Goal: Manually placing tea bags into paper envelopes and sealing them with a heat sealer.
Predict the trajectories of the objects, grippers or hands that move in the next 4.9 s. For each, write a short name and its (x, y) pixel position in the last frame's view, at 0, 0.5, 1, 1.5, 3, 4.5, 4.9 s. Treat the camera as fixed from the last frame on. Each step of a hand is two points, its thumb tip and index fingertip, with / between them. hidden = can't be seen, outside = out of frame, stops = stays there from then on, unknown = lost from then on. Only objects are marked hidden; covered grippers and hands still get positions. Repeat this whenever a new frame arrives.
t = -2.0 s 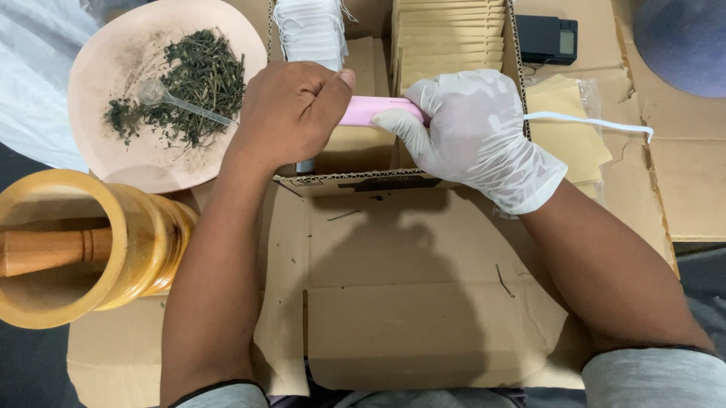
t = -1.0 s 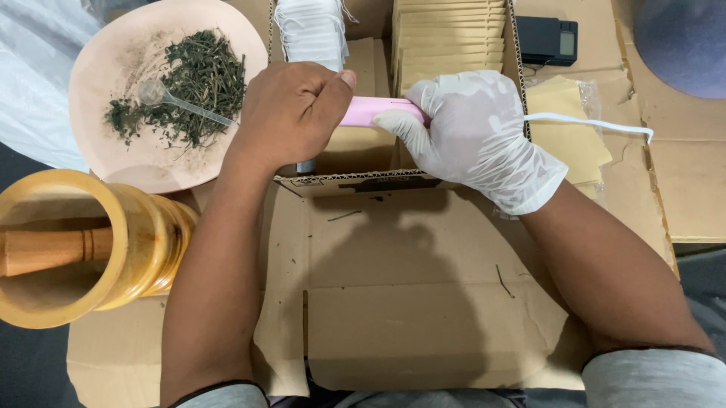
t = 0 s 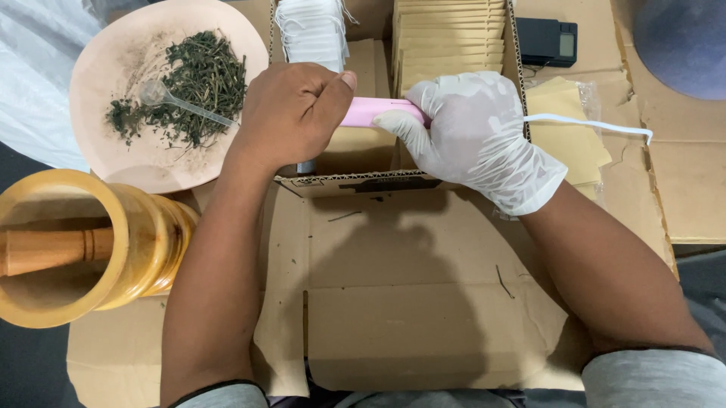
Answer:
pink heat sealer: (374, 111) (374, 111) (374, 111) (398, 59) (387, 68) (378, 80) (378, 79)
brown paper envelope: (358, 141) (358, 140) (358, 140) (358, 94) (366, 100) (350, 117) (352, 117)
left hand: (348, 77)/(307, 117) (348, 78)/(307, 118) (348, 77)/(308, 118) (373, 102)/(349, 41) (351, 91)/(366, 82) (340, 83)/(343, 65) (342, 81)/(345, 63)
right hand: (379, 114)/(433, 129) (380, 113)/(432, 127) (381, 114)/(431, 129) (401, 73)/(452, 102) (379, 96)/(421, 59) (384, 98)/(411, 45) (385, 98)/(421, 78)

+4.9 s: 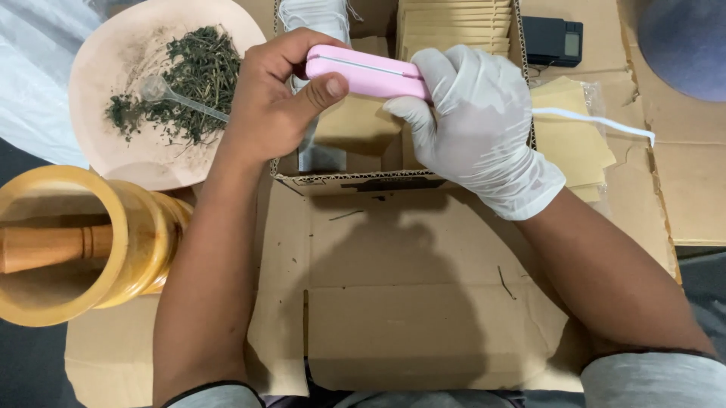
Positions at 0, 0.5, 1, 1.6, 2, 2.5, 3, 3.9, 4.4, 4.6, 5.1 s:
pink heat sealer: (382, 77) (386, 89) (379, 99) stops
brown paper envelope: (355, 116) (368, 124) (364, 132) stops
left hand: (346, 78)/(349, 60) (350, 46)/(324, 87) (337, 53)/(312, 97) (338, 54)/(310, 99) (338, 56)/(313, 100) stops
right hand: (389, 97)/(425, 76) (389, 107)/(429, 99) (386, 112)/(429, 109) stops

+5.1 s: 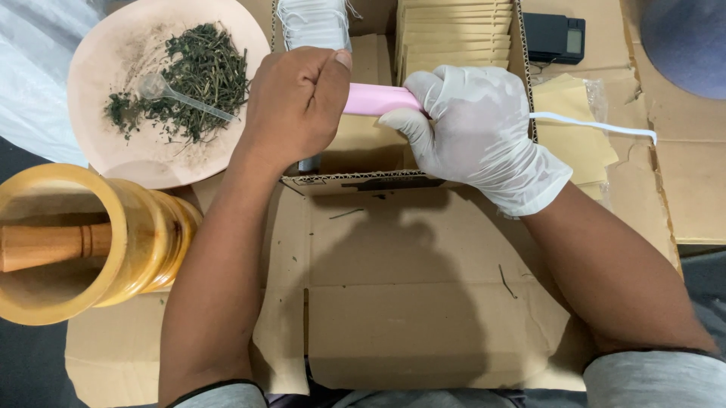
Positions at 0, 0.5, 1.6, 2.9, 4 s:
pink heat sealer: (378, 100) (378, 101) (379, 101) (384, 90) (509, 25)
brown paper envelope: (363, 133) (363, 132) (364, 132) (363, 127) (377, 84)
left hand: (342, 58)/(315, 100) (342, 58)/(314, 101) (342, 57)/(316, 101) (372, 74)/(349, 49) (369, 82)/(338, 97)
right hand: (386, 112)/(431, 111) (386, 113)/(431, 111) (386, 113)/(428, 112) (394, 103)/(437, 106) (496, 90)/outside

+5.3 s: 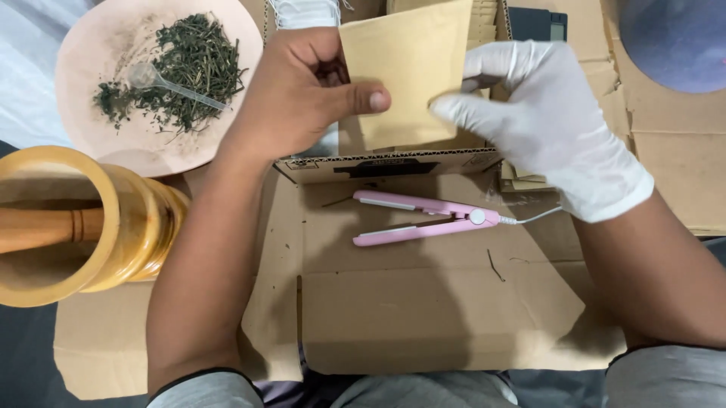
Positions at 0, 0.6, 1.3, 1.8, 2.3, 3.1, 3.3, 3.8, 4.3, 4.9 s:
brown paper envelope: (405, 77) (440, 114) (431, 122) (425, 135) stops
white tea bag: (320, 144) (320, 144) (320, 144) (320, 144) (320, 144) (320, 144) (320, 144) (320, 144) (320, 139) (323, 104)
left hand: (392, 96)/(371, 88) (406, 115)/(412, 61) (396, 115)/(397, 86) (391, 114)/(402, 98) (397, 115)/(405, 91) (443, 181)/(431, 91) (426, 174)/(421, 99) (317, 125)/(309, 87) (300, 95)/(296, 82) (278, 86)/(266, 22)
right hand: (431, 104)/(427, 77) (482, 92)/(452, 83) (460, 102)/(443, 70) (461, 103)/(440, 93) (474, 98)/(445, 88) (469, 114)/(449, 99) (464, 119)/(443, 95) (391, 92)/(376, 80) (328, 120)/(349, 95) (322, 85)/(325, 80)

